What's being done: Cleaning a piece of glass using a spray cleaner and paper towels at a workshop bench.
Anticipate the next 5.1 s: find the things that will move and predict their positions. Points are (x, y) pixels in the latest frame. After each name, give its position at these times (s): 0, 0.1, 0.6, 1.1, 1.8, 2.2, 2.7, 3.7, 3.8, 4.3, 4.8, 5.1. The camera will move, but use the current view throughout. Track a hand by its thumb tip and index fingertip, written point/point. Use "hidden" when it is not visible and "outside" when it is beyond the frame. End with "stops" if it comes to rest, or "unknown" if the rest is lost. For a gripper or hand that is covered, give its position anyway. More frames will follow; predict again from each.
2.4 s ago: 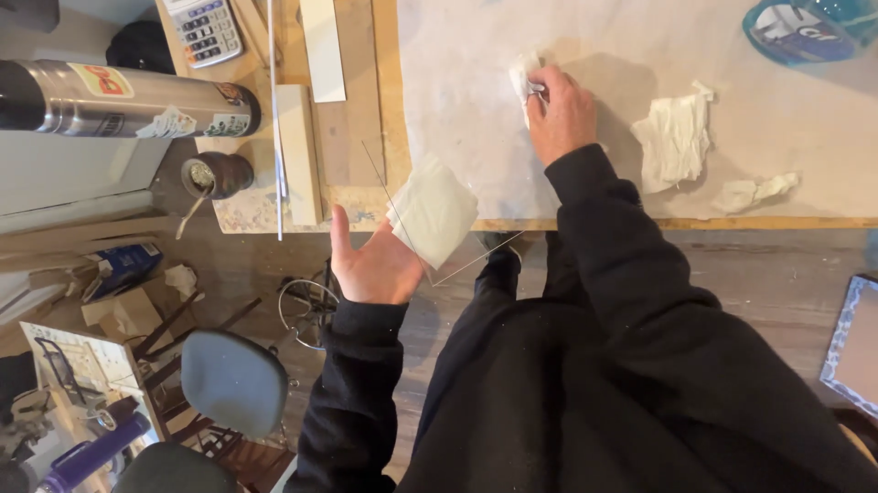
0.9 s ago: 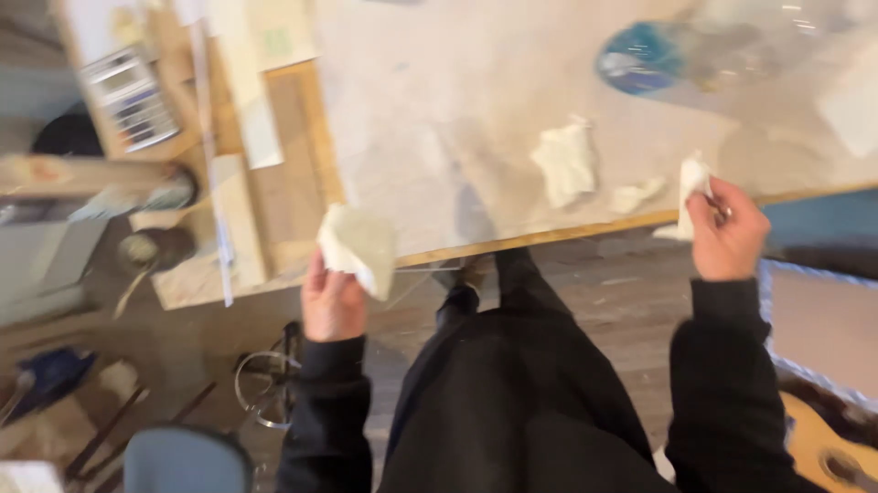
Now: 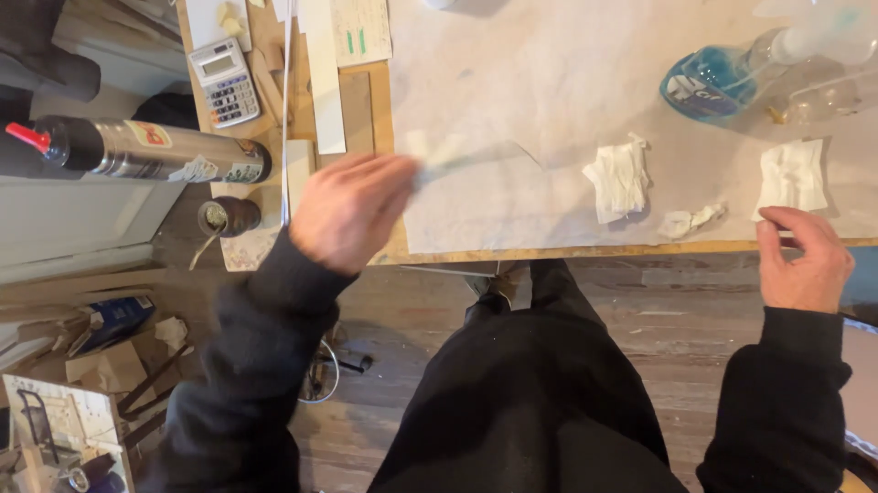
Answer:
clear glass pane: (473, 171) (501, 201) (518, 205) (486, 199) (485, 200) (495, 204) (484, 201) (474, 204) stops
folded white paper towel pad: (432, 151) (469, 162) (516, 176) (480, 178) (480, 172) (448, 184) (414, 203) (400, 208) (410, 206) (430, 228) stops
blue spray cleaner bottle: (734, 75) (734, 75) (734, 75) (734, 75) (734, 75) (734, 75) (734, 75) (698, 243) (681, 250) (603, 263) (642, 295) (687, 316)
left hand: (410, 181)/(415, 171) (466, 188)/(481, 177) (491, 208)/(510, 201) (476, 254)/(471, 217) (508, 228)/(467, 206) (487, 212)/(480, 164) (400, 216)/(404, 189) (389, 209)/(398, 189) (395, 213)/(400, 180) (432, 239)/(432, 229) (397, 222)/(416, 226) (394, 224)/(418, 213)
right hand: (766, 228)/(767, 216) (749, 234)/(749, 220) (719, 254)/(720, 238) (758, 188)/(825, 132) (648, 182)/(646, 174) (504, 176)/(457, 182) (757, 105)/outside (656, 224)/(652, 201) (638, 233)/(633, 217) (550, 243)/(554, 238) (589, 293)/(598, 290) (647, 316)/(645, 310)

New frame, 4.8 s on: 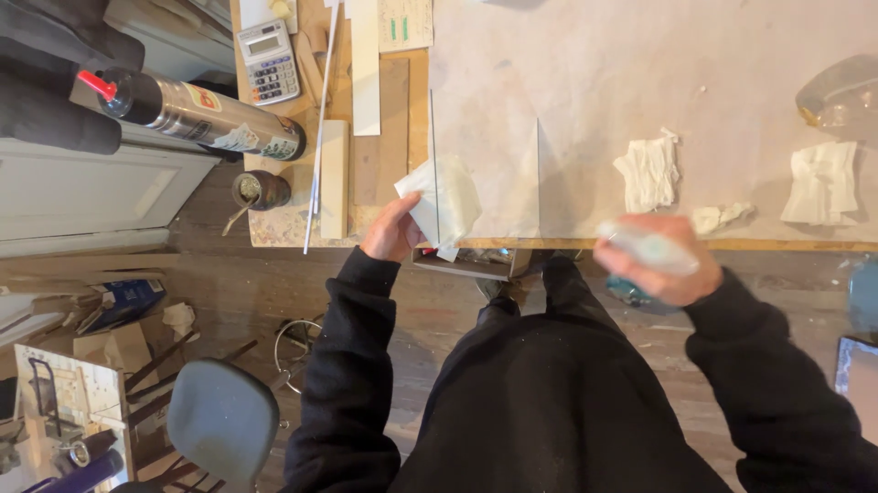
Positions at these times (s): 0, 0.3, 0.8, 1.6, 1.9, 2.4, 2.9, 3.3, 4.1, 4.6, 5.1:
clear glass pane: (487, 182) (487, 180) (475, 181) (487, 186) (472, 191) (468, 188) (471, 189) (476, 184) (471, 192) (482, 183) (474, 182)
folded white paper towel pad: (440, 203) (438, 198) (426, 201) (437, 220) (431, 220) (427, 220) (425, 224) (428, 219) (427, 225) (436, 220) (432, 219)
blue spray cleaner bottle: (642, 266) (683, 290) (772, 273) (750, 121) stops
small crumpled paper wad: (722, 216) (722, 216) (722, 216) (722, 216) (722, 216) (526, 127) (564, 240) (541, 205) (485, 188) (541, 149) (514, 123)
left hand: (411, 193)/(428, 199) (408, 195)/(431, 189) (398, 200)/(418, 189) (408, 219)/(428, 204) (404, 219)/(424, 205) (400, 208)/(424, 208) stops
right hand: (593, 259)/(602, 257) (646, 285)/(644, 280) (764, 239)/(745, 223) (770, 219)/(765, 196) (716, 223)/(709, 211) (528, 131)/(521, 120) (568, 244)/(566, 235) (544, 214)/(547, 204) (495, 208)/(490, 195) (548, 163)/(543, 150) (521, 135)/(516, 121)

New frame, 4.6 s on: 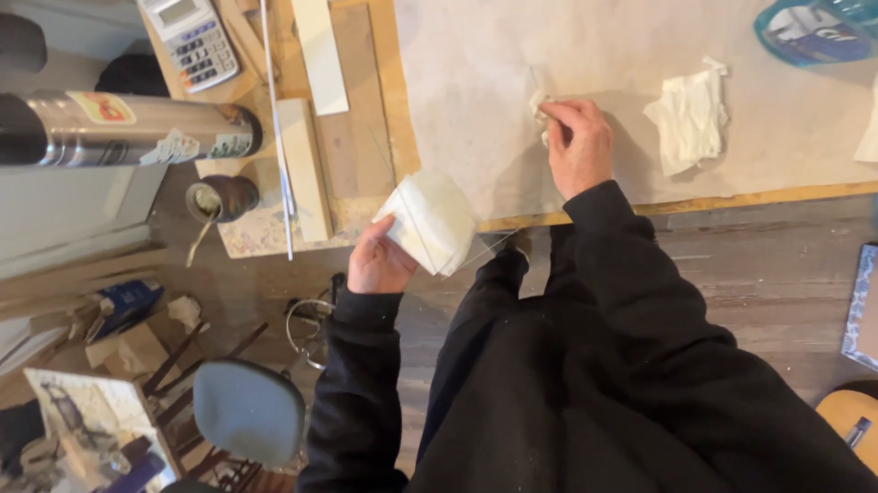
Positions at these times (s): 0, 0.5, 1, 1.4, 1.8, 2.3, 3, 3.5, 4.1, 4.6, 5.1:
clear glass pane: (473, 167) (464, 165) (464, 164) (474, 167) (456, 168) (459, 165) (455, 169) (464, 171) (463, 171) (472, 174) (468, 184)
folded white paper towel pad: (427, 222) (422, 220) (443, 203) (432, 219) (415, 224) (435, 199) (410, 220) (412, 206) (416, 215) (425, 223) (419, 229)
small crumpled paper wad: (540, 112) (504, 91) (283, 186) (476, 98) (473, 92) (322, 197) (442, 178) (406, 239) (417, 311) (401, 332) (565, 273)
left hand: (384, 216)/(411, 199) (379, 219)/(402, 196) (373, 211)/(391, 192) (389, 214)/(410, 196) (375, 227)/(396, 202) (369, 226)/(390, 206) (375, 223)/(402, 197) (376, 225)/(405, 201) (366, 233)/(385, 220) (379, 231)/(404, 209) (374, 227)/(405, 203)
right hand: (549, 125)/(540, 110) (513, 100)/(504, 83) (331, 198)/(297, 187) (481, 107)/(469, 90) (488, 107)/(469, 77) (355, 220)/(319, 212) (467, 187)/(449, 166) (445, 259)/(419, 234) (442, 319)/(418, 317) (419, 345)/(401, 346) (571, 274)/(572, 261)

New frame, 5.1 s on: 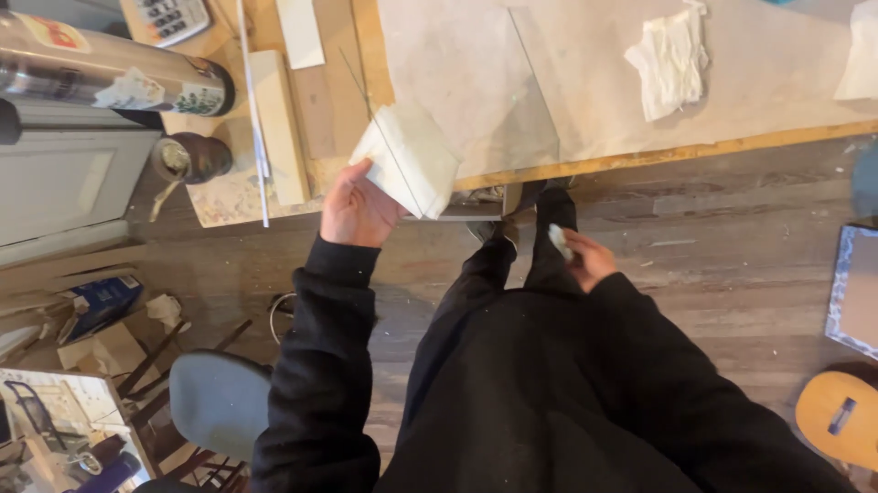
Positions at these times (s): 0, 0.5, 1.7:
folded white paper towel pad: (407, 160) (411, 158) (410, 182)
wrinkled ragged paper towel: (669, 62) (669, 62) (353, 53)
left hand: (361, 155)/(393, 131) (368, 159)/(395, 131) (390, 176)/(399, 152)
right hand: (565, 243)/(567, 231) (630, 190)/(626, 185) (386, 72)/(357, 51)

